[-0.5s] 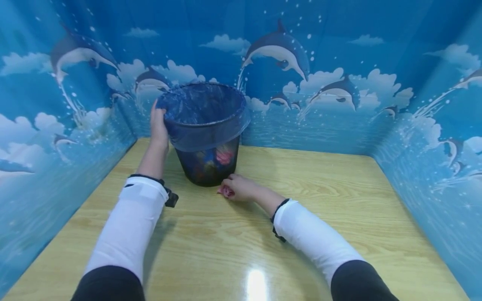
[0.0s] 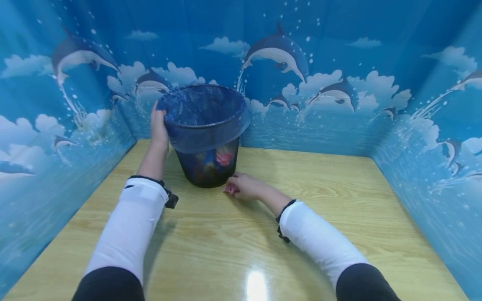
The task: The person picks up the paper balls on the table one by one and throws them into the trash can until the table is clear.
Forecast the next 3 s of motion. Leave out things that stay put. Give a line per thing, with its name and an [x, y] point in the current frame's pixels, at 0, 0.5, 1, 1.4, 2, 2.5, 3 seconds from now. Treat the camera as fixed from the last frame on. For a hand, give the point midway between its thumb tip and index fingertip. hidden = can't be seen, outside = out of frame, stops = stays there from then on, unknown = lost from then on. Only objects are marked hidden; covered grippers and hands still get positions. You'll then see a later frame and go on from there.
pink crumpled paper ball: [231, 190] [238, 181] [247, 170] [256, 157] [261, 139] [262, 115] [247, 101]
right hand: [229, 191] [236, 183] [245, 173] [253, 159] [259, 141] [259, 115] [243, 101]

